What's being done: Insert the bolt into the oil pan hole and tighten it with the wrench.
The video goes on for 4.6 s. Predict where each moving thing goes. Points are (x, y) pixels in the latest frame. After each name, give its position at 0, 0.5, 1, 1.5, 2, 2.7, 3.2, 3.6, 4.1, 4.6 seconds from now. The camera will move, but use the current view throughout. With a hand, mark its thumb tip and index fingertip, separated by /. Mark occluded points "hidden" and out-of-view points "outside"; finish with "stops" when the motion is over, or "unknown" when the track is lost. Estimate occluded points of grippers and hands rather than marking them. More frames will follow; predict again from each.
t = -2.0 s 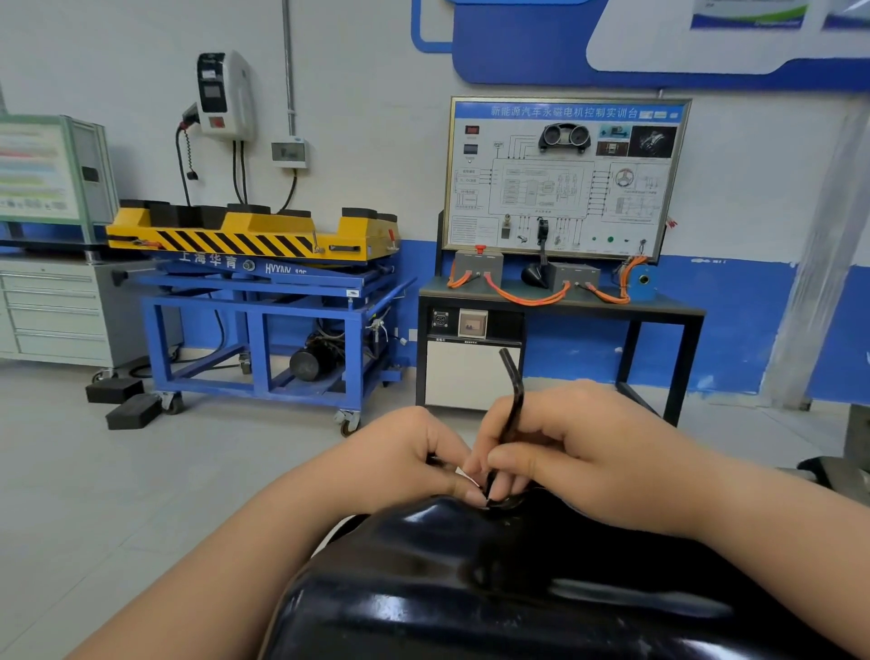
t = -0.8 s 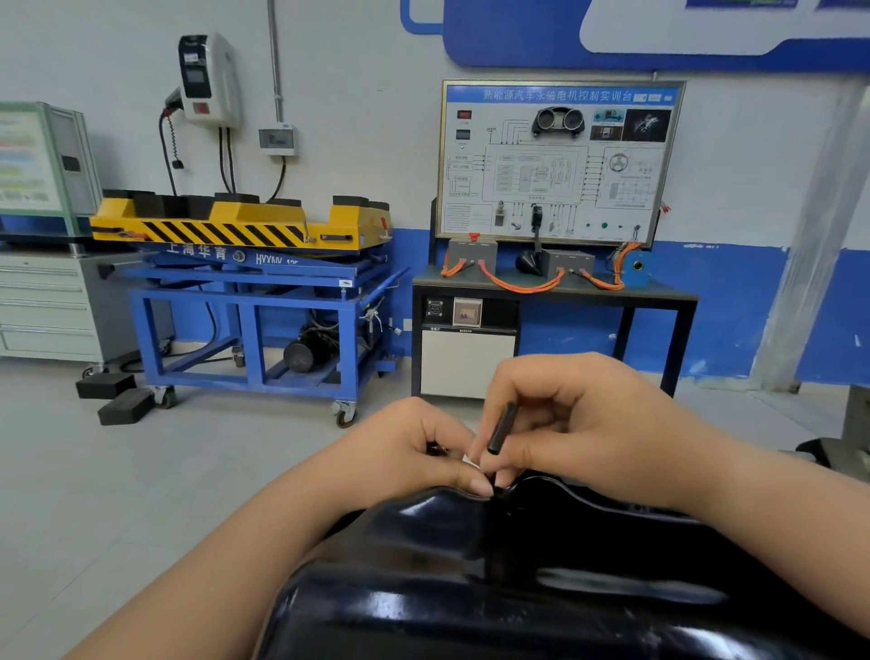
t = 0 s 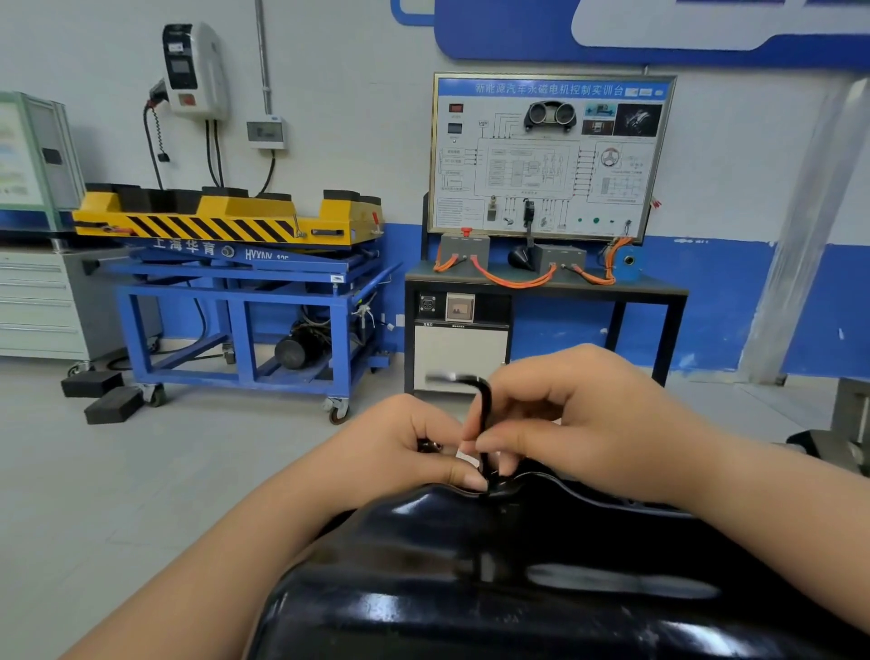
black L-shaped hex key: (485, 412) (500, 402) (491, 412) (489, 404) (487, 407) (487, 411) (493, 410) (499, 412) (502, 421) (502, 423)
left hand: (500, 494)/(490, 487) (493, 488)/(505, 484) (500, 487)/(490, 492) (498, 480)/(505, 482) (495, 478)/(498, 487) (497, 474)/(495, 471) (503, 477)/(503, 473) (496, 474)/(509, 467) (506, 484)/(505, 469) (511, 488)/(511, 464)
right hand: (475, 438)/(471, 439) (471, 446)/(473, 442) (477, 434)/(460, 440) (482, 413)/(461, 423) (476, 427)/(447, 428) (463, 445)/(479, 436) (474, 435)/(466, 438) (471, 434)/(454, 431) (469, 450)/(475, 441) (468, 453)/(477, 443)

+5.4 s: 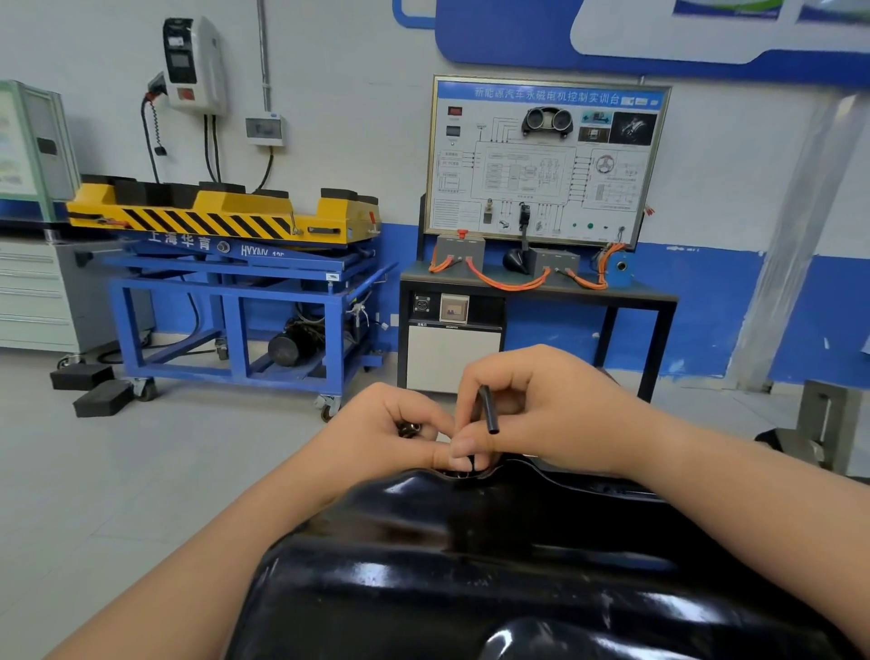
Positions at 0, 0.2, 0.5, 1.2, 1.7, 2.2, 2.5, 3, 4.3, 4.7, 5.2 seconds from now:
black L-shaped hex key: (485, 411) (478, 408) (473, 392) (481, 408) (473, 406) (470, 405) (474, 390) (473, 395) (508, 307) (544, 307) (557, 393)
silver socket bolt: hidden hidden hidden hidden hidden hidden hidden hidden (456, 333) (490, 381) (530, 438)
handful of spare bolts: (408, 429) (406, 428) (411, 430) (413, 429) (413, 430) (413, 429) (414, 430) (414, 429) (443, 346) (491, 353) (495, 389)
left hand: (485, 469)/(468, 459) (478, 458)/(480, 452) (473, 459)/(468, 455) (481, 463)/(481, 456) (475, 463)/(475, 460) (481, 467)/(478, 455) (477, 457)/(482, 452) (473, 454)/(467, 458) (457, 253)/(478, 327) (527, 276)/(519, 330) (524, 442)/(546, 439)
right hand: (446, 447)/(457, 436) (454, 430)/(439, 420) (458, 425)/(457, 419) (455, 436)/(452, 423) (454, 436)/(450, 425) (448, 437)/(464, 423) (458, 421)/(447, 418) (465, 416)/(438, 416) (452, 335)/(450, 326) (501, 332)/(517, 333) (521, 431)/(539, 421)

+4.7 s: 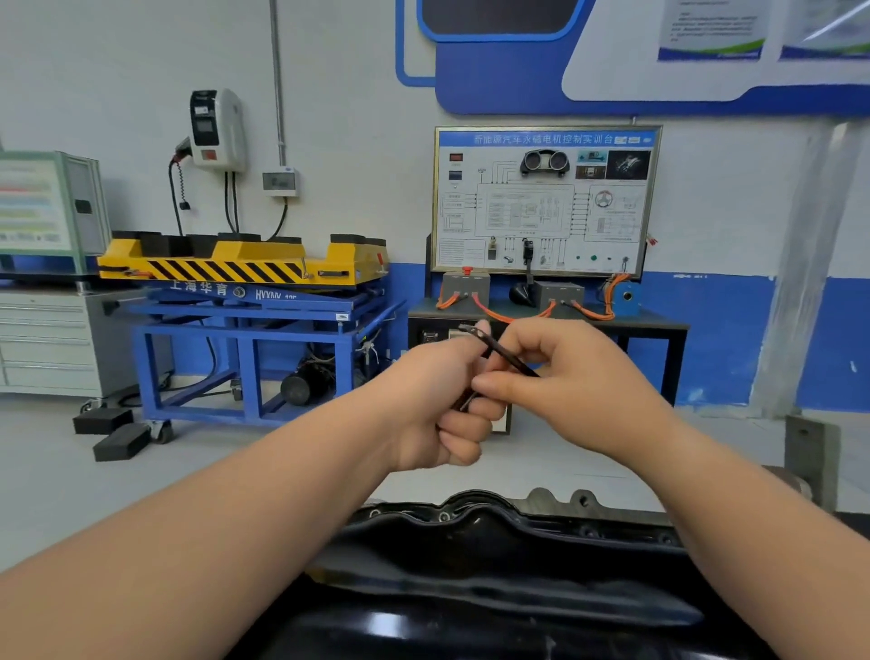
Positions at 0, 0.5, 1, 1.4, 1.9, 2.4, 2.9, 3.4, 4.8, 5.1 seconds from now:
black L-shaped hex key: (508, 357) (530, 437) (532, 455) (582, 400) (558, 411) (557, 420) (547, 437) (543, 435) (533, 424) (531, 425)
silver socket bolt: (463, 427) (505, 481) (517, 496) (522, 491) (521, 489) (517, 494) (526, 511) (530, 514) stops
handful of spare bolts: (464, 400) (472, 434) (479, 465) (482, 464) (479, 464) (477, 467) (478, 472) (485, 474) (480, 468) (479, 468)
left hand: (497, 326)/(486, 379) (501, 485)/(522, 483) (520, 515)/(529, 507) (534, 515)/(541, 501) (540, 509)/(546, 494) (521, 505)/(529, 493) (517, 518)/(529, 513) (525, 523)/(541, 522) (527, 512)/(543, 517) (522, 517)/(542, 515)
right hand: (470, 381)/(483, 382) (497, 475)/(513, 465) (506, 485)/(506, 487) (570, 339)/(544, 386) (560, 374)/(542, 410) (540, 383)/(538, 424) (524, 410)/(529, 440) (518, 416)/(526, 446) (519, 437)/(514, 452) (514, 458)/(509, 459)

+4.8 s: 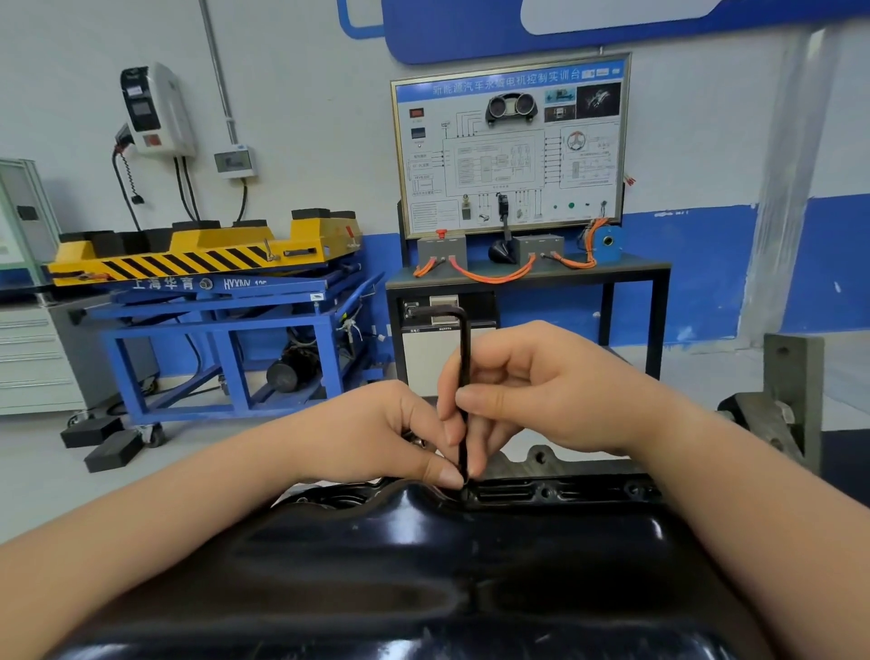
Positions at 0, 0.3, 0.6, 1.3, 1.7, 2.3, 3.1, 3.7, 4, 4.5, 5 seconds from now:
black L-shaped hex key: (464, 378) (461, 380) (464, 398) (463, 385) (462, 378) (464, 383) (467, 397) (471, 392) (471, 390) (469, 386) (459, 394)
left hand: (471, 479)/(485, 484) (468, 486)/(485, 482) (464, 486)/(486, 491) (477, 488)/(482, 484) (478, 480)/(463, 491) (470, 472)/(462, 475) (471, 483)/(478, 482) (480, 474)/(490, 476) (482, 479)/(488, 477) (481, 478)/(478, 479) (476, 472)/(441, 478)
right hand: (450, 396)/(440, 415) (444, 421)/(437, 424) (445, 442)/(450, 426) (447, 435)/(444, 423) (446, 401)/(425, 408) (455, 402)/(420, 404) (448, 433)/(459, 409) (438, 430)/(432, 413) (450, 441)/(449, 421) (446, 441)/(448, 422) (451, 407)/(422, 412)

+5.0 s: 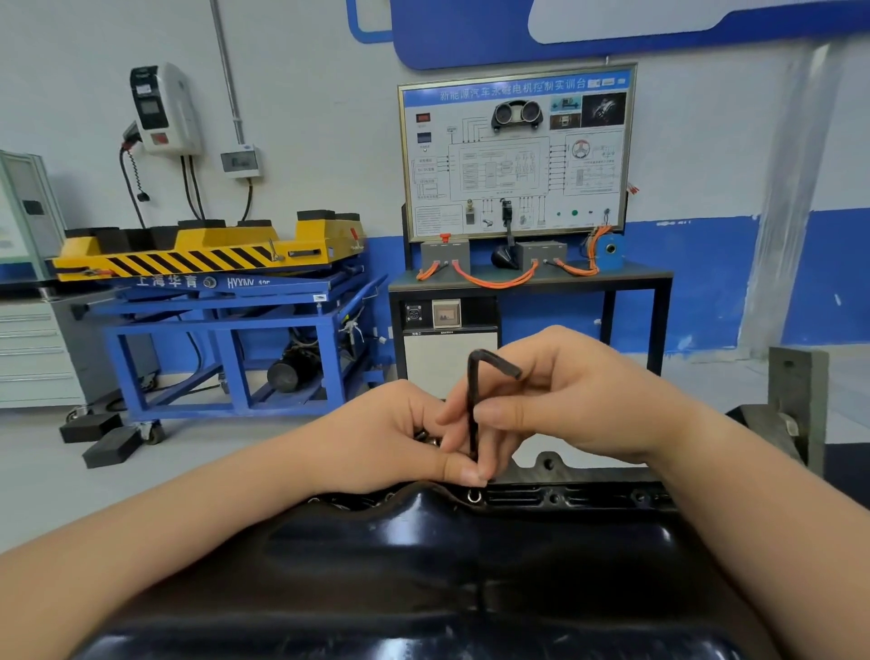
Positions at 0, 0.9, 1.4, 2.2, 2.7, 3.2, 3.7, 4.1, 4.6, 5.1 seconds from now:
left hand: (487, 476)/(455, 481) (492, 481)/(506, 481) (500, 484)/(511, 473) (485, 482)/(444, 476) (479, 475)/(469, 471) (488, 480)/(487, 480) (489, 483)/(500, 479) (485, 479)/(482, 491) (492, 472)/(499, 475) (492, 468)/(483, 485)
right hand: (465, 412)/(437, 416) (445, 434)/(463, 422) (451, 435)/(472, 411) (462, 424)/(437, 420) (451, 427)/(435, 411) (444, 440)/(459, 418) (460, 436)/(475, 403) (451, 428)/(439, 418) (459, 413)/(438, 406) (457, 406)/(431, 400)

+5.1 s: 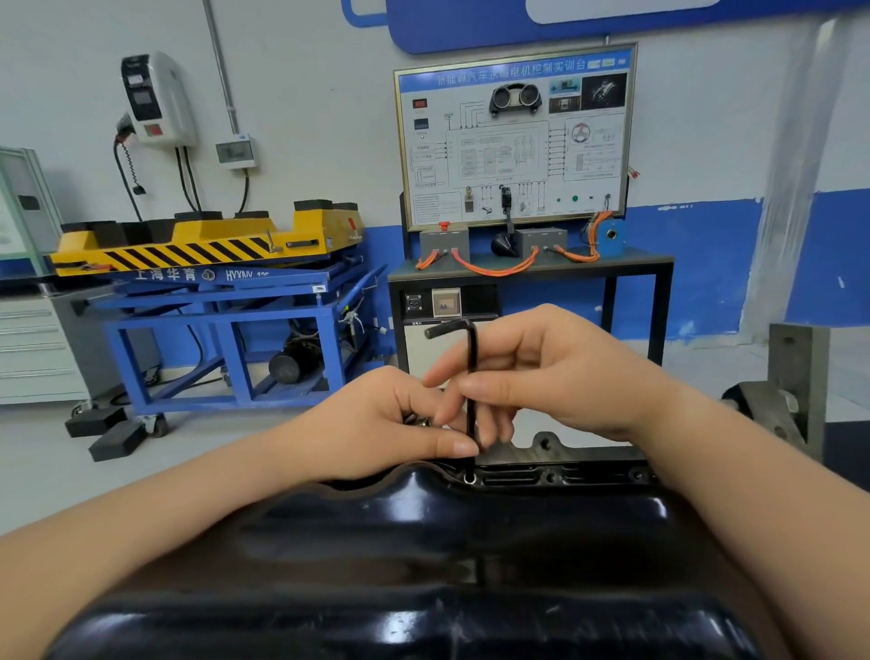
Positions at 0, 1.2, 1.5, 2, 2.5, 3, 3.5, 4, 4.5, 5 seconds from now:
black L-shaped hex key: (472, 381) (468, 389) (467, 387) (461, 388) (475, 395) (485, 392) (544, 307) (612, 344) (614, 361) (636, 352)
silver socket bolt: hidden hidden hidden hidden hidden hidden hidden (526, 325) (539, 335) (553, 345)
handful of spare bolts: (417, 420) (414, 416) (417, 416) (424, 420) (429, 421) (430, 419) (478, 363) (520, 314) hidden hidden
left hand: (487, 448)/(477, 463) (483, 444)/(484, 452) (475, 448)/(452, 463) (482, 458)/(479, 456) (491, 453)/(480, 447) (499, 456)/(490, 464) (530, 348)/(511, 353) (541, 300)/(539, 320) (556, 291)/(549, 331) (539, 361)/(545, 370)
right hand: (451, 386)/(424, 380) (448, 402)/(452, 392) (456, 395)/(431, 390) (445, 414)/(443, 403) (422, 343)/(523, 385) (439, 321)/(545, 369) (546, 226)/(538, 301) (532, 319)/(529, 316) (533, 340)/(543, 347) (562, 304)/(564, 333)

